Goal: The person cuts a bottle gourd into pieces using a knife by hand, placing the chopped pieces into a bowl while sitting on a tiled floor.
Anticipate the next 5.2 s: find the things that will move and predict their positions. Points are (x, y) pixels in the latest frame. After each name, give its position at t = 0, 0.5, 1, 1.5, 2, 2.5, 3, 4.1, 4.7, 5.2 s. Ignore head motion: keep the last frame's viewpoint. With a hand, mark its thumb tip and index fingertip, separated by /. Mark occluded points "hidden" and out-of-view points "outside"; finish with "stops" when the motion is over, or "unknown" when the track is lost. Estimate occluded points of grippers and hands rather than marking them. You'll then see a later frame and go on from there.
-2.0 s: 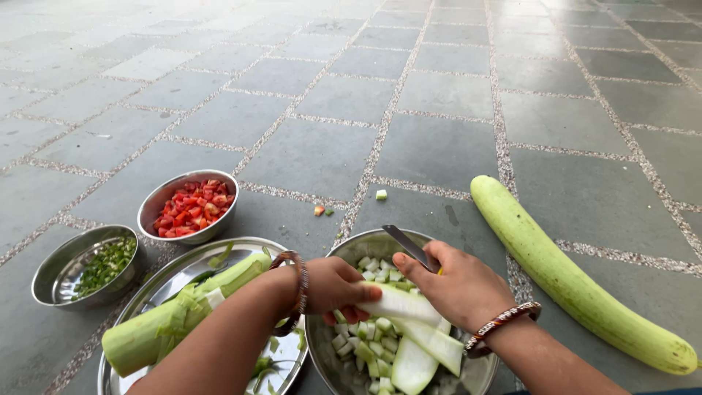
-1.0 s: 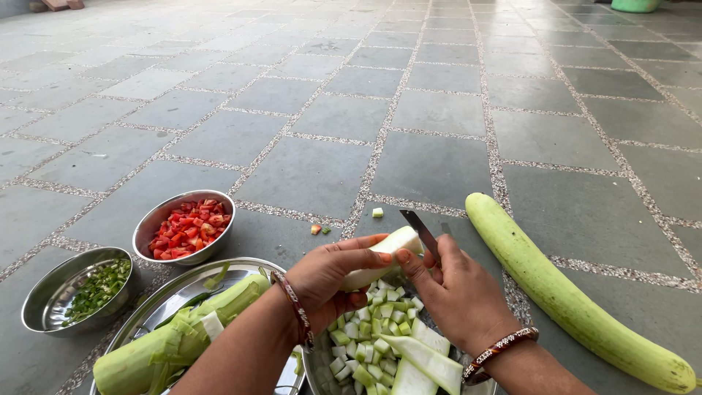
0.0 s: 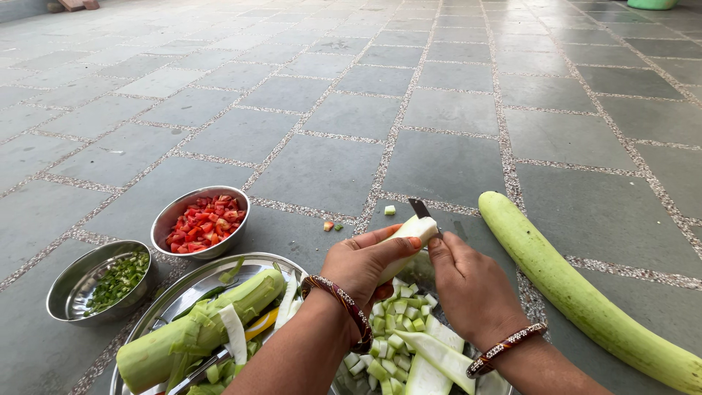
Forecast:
small knife with yellow handle: (426, 217) (388, 224) (319, 248) (233, 278) (282, 234) (288, 196) (234, 191) (243, 256) (310, 293) (424, 265)
long peeled bottle gourd slice: (399, 247) (392, 239) (277, 214) (236, 246) (208, 232) (235, 222) (255, 219) (284, 235) (295, 238) (374, 271)
left hand: (416, 241)/(411, 232) (405, 234)/(387, 226) (283, 198)/(282, 191) (218, 242)/(229, 226) (218, 236)/(211, 222) (236, 192)/(250, 229) (252, 193)/(256, 224) (273, 202)/(293, 199) (273, 204)/(288, 200) (383, 232)/(384, 258)
right hand: (437, 239)/(442, 244) (402, 250)/(403, 262) (278, 277)/(275, 285) (240, 256)/(284, 316) (268, 247)/(301, 282) (246, 228)/(301, 240) (217, 226)/(266, 237) (224, 309)/(255, 299) (319, 311)/(323, 350) (403, 273)/(405, 285)

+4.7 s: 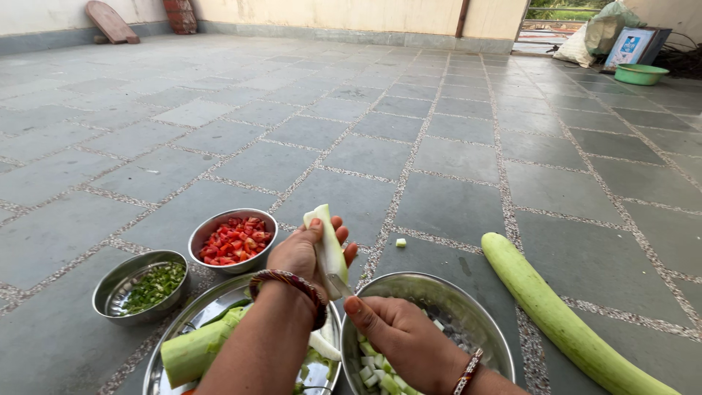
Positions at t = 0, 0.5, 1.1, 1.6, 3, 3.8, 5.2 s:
small knife with yellow handle: (346, 291) (435, 276) (451, 273) (432, 260) hidden (440, 269) hidden
long peeled bottle gourd slice: (328, 250) (392, 281) (388, 294) (384, 271) (390, 270) (388, 272) (390, 279)
left hand: (314, 220)/(324, 219) (401, 249)/(399, 272) (415, 266)/(404, 279) (395, 256)/(391, 257) (386, 262)/(391, 250) (397, 263)/(397, 252) (410, 273)/(408, 260)
right hand: (354, 303)/(352, 339) (419, 280)/(418, 293) (430, 269)/(432, 277) (437, 255)/(433, 293) (439, 262)/(442, 309) (440, 260)/(432, 298) (435, 268)/(435, 312)

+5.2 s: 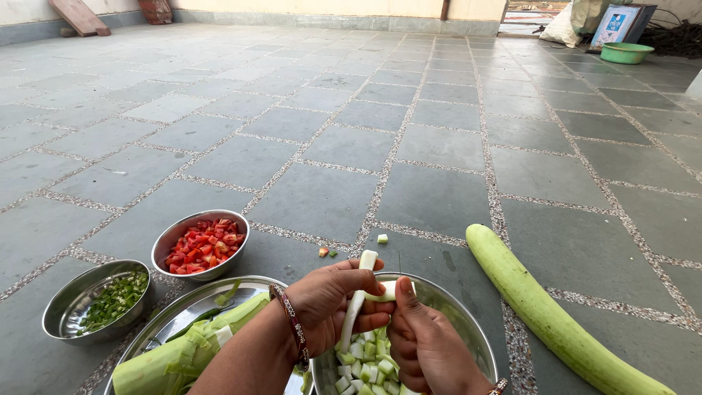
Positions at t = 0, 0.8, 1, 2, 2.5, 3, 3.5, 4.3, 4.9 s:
small knife with yellow handle: hidden (399, 277) (397, 277) hidden hidden (398, 292) (398, 295) (400, 283) (409, 291)
long peeled bottle gourd slice: (360, 294) (360, 297) (358, 298) (352, 313) (380, 295) (393, 297) (391, 304) (389, 294) (390, 296)
left hand: (382, 287)/(382, 270) (388, 281)/(387, 269) (387, 281)/(386, 269) (381, 301)/(384, 291) (375, 271)/(376, 313) (397, 296)/(393, 307) (401, 308)/(392, 310) (387, 292)/(386, 298) (379, 290)/(381, 295)
right hand: (412, 280)/(412, 329) (406, 282)/(377, 297) (406, 283)/(376, 295) (396, 298)/(405, 343) (393, 292)/(399, 335) (409, 289)/(416, 334) (407, 285)/(407, 334) (404, 284)/(413, 327) (406, 284)/(411, 326)

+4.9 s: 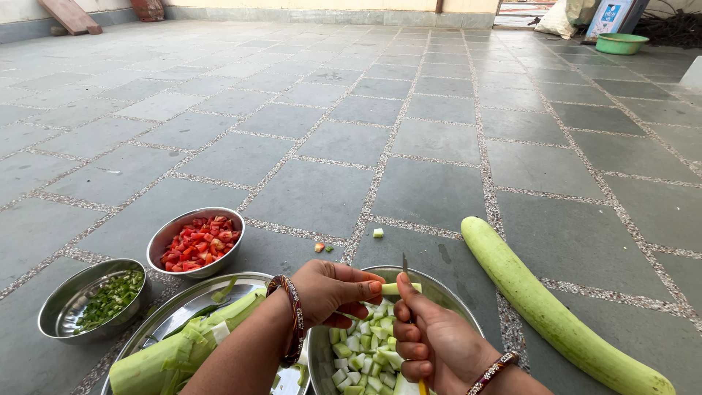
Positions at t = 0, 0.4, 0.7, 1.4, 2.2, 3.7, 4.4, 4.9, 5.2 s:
small knife with yellow handle: (408, 283) (415, 278) (400, 277) (401, 275) (398, 281) (410, 291) (389, 289) (384, 288) (381, 288)
tapered peeled bottle gourd slice: (394, 361) (394, 361) (394, 361) (394, 361) (394, 361) (378, 307) (363, 312) (370, 307) (370, 311)
left hand: (378, 283)/(380, 287) (376, 283)/(380, 285) (383, 285)/(386, 288) (385, 286)/(388, 291) (386, 286)/(395, 286) (374, 279)/(360, 311) (374, 280)/(367, 308) (383, 281)/(370, 311) (385, 288)/(378, 282)
right hand: (405, 275)/(410, 317) (412, 271)/(418, 314) (405, 275)/(413, 317) (406, 274)/(419, 319) (396, 280)/(394, 317) (390, 288)/(397, 312) (389, 289)/(383, 325) (394, 287)/(409, 338) (371, 305)/(364, 326)

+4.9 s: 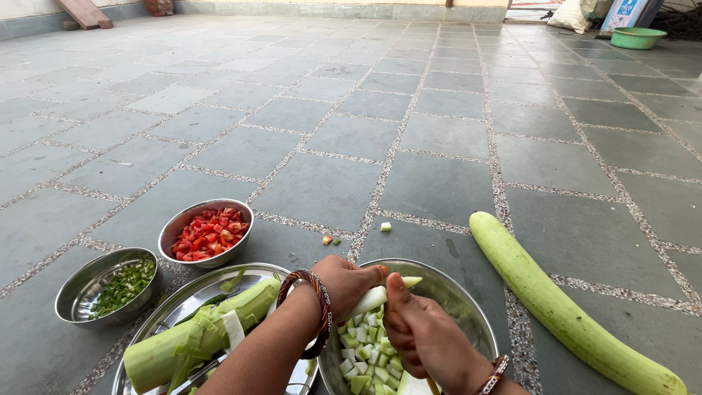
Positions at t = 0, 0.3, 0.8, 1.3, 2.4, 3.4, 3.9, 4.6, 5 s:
small knife with yellow handle: (388, 279) (385, 278) (380, 274) (418, 281) (387, 271) (368, 278) (433, 273) (422, 285) (426, 303)
tapered peeled bottle gourd slice: (374, 296) (373, 300) (367, 301) (379, 284) (386, 281) (387, 267) (379, 269) (386, 270) (384, 276)
left hand: (387, 272)/(373, 301) (389, 279)/(382, 273) (380, 275)/(379, 269) (398, 256)/(385, 270) (330, 238)/(374, 259) (373, 243)/(394, 252) (386, 258)/(393, 260) (385, 273)/(392, 268) (383, 278)/(387, 275)
right hand: (398, 277)/(412, 327) (375, 295)/(368, 315) (379, 292)/(380, 323) (399, 276)/(399, 289) (390, 300)/(382, 290) (376, 293)/(357, 301) (409, 262)/(403, 284) (420, 258)/(416, 300) (421, 265)/(422, 307)

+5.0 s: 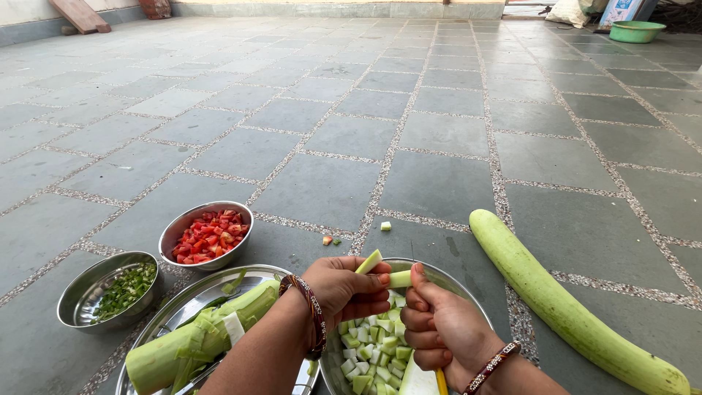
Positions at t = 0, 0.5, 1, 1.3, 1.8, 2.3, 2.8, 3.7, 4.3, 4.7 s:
small knife with yellow handle: (427, 302) (417, 286) (414, 288) (414, 289) (407, 288) (403, 287) (402, 286) (410, 288) (415, 288) (409, 289)
tapered peeled bottle gourd slice: (384, 275) (384, 275) (379, 271) (379, 273) (374, 273) (373, 270) (375, 273) (392, 290) (389, 280) (394, 286)
left hand: (383, 278)/(387, 274) (388, 279)/(390, 276) (394, 280)/(399, 276) (397, 281)/(398, 283) (396, 280)/(397, 282) (389, 287)/(396, 284) (392, 286)/(396, 288) (405, 289)/(395, 289) (390, 275)/(383, 280) (397, 282)/(389, 288)
right hand: (421, 264)/(423, 305) (418, 263)/(419, 304) (412, 266)/(415, 308) (415, 266)/(419, 312) (409, 270)/(412, 317) (397, 276)/(381, 301) (402, 275)/(407, 317) (413, 265)/(416, 312) (413, 267)/(415, 311) (411, 272)/(415, 314)

